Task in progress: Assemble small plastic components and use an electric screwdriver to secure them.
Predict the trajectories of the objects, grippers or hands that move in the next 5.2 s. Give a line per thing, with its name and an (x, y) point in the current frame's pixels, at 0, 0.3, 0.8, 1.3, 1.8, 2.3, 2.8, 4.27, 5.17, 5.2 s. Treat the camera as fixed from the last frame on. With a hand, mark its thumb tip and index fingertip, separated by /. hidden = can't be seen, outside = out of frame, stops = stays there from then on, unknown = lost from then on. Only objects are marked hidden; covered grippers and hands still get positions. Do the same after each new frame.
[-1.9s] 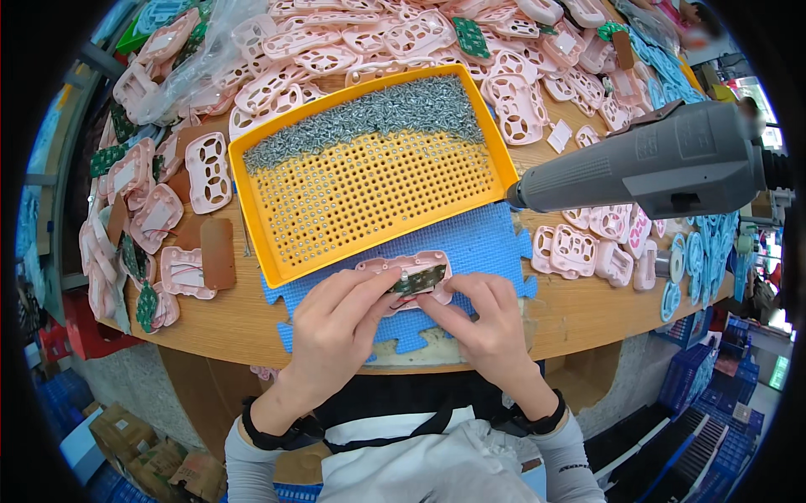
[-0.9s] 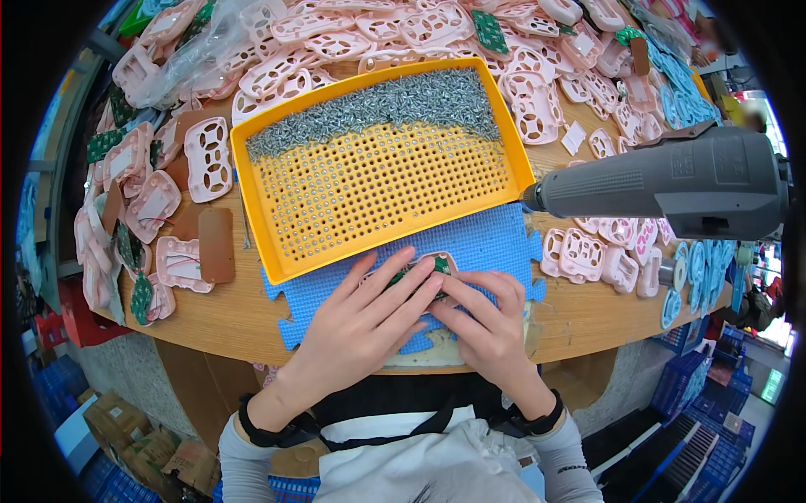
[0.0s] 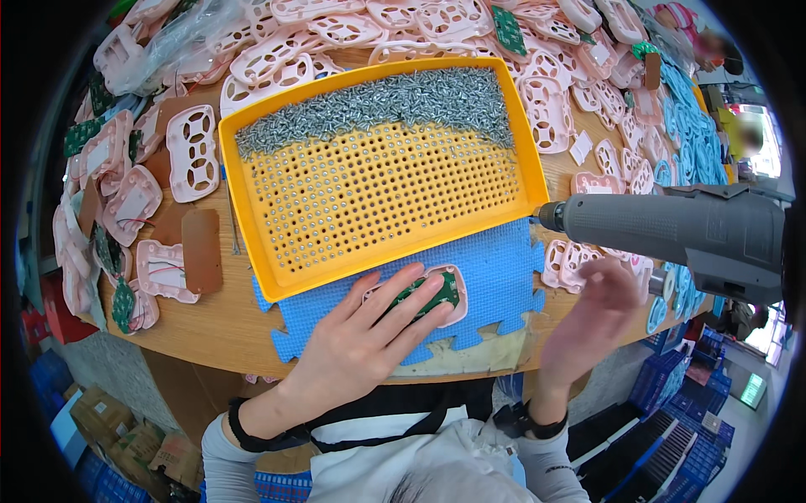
pink plastic controller shell: (418, 294) (420, 297) (402, 308) (408, 308) stops
green circuit board with brown back: (417, 294) (420, 296) (403, 306) (409, 307) stops
gray electric screwdriver: (674, 230) (673, 237) (514, 247) (272, 195) (374, 221) (520, 394) (516, 377) (298, 186) (479, 395) (473, 395)
left hand: (408, 333)/(443, 305) (407, 335)/(442, 304) (394, 352)/(420, 314) (400, 358)/(422, 312) (402, 363)/(424, 314) (395, 350)/(427, 319) (396, 352)/(426, 321) (400, 356)/(416, 314) (403, 357)/(425, 322) (404, 357)/(424, 323)
right hand: (604, 313)/(623, 262) (725, 345)/(661, 149) (732, 424)/(554, 57) (246, 502)/(224, 73) outside/(371, 81) outside/(589, 411) (556, 488)/(554, 386) (382, 342)/(190, 114) outside/(557, 412) outside/(547, 410)

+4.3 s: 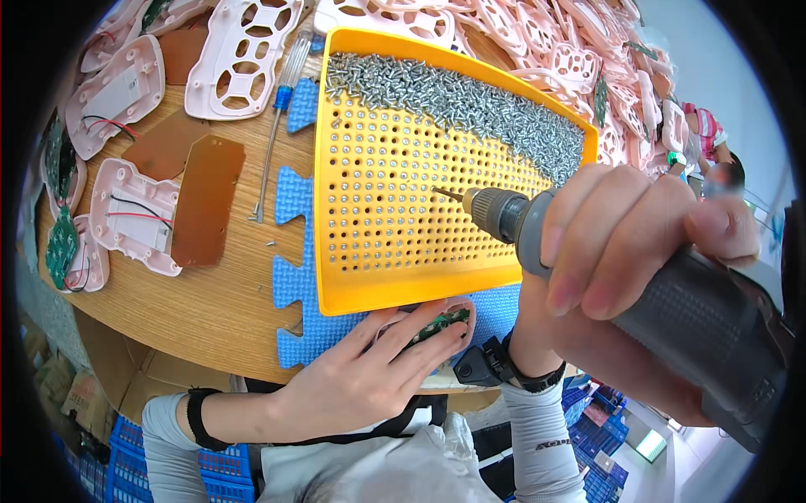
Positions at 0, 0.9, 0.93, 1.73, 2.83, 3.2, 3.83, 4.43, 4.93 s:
gray electric screwdriver: (630, 283) (590, 431) (587, 432) (561, 430) (645, 348) (650, 350) (656, 352) (518, 470) (504, 473)
left hand: (411, 370)/(440, 332) (412, 371)/(444, 340) (412, 371)/(443, 341) (416, 369)/(437, 345) (410, 369)/(449, 333) (409, 370)/(449, 329) (413, 376)/(455, 340) (392, 364)/(416, 328) (402, 365)/(421, 327)
right hand: (680, 416)/(714, 193) (618, 498)/(640, 438) (616, 498)/(635, 438) (587, 496)/(590, 439) (677, 472)/(750, 326) unknown

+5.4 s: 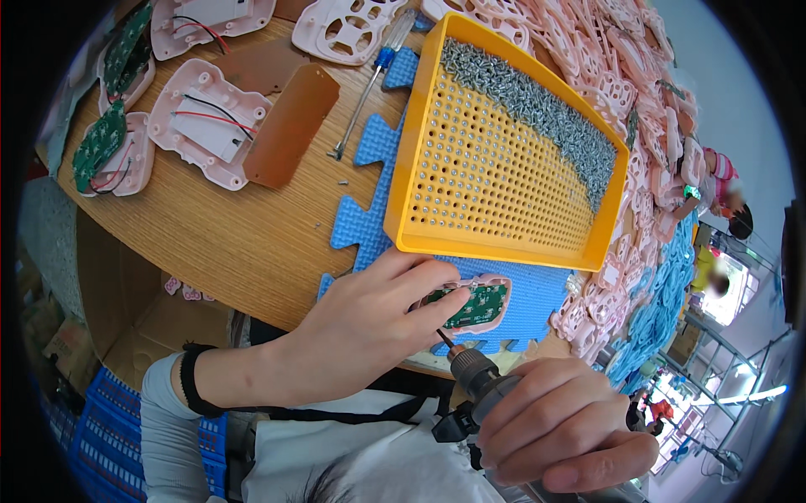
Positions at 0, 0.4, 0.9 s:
gray electric screwdriver: (535, 428) (583, 442) (636, 366)
right hand: (555, 488)/(565, 470) (603, 498)/(608, 479) (661, 391)/(653, 308)

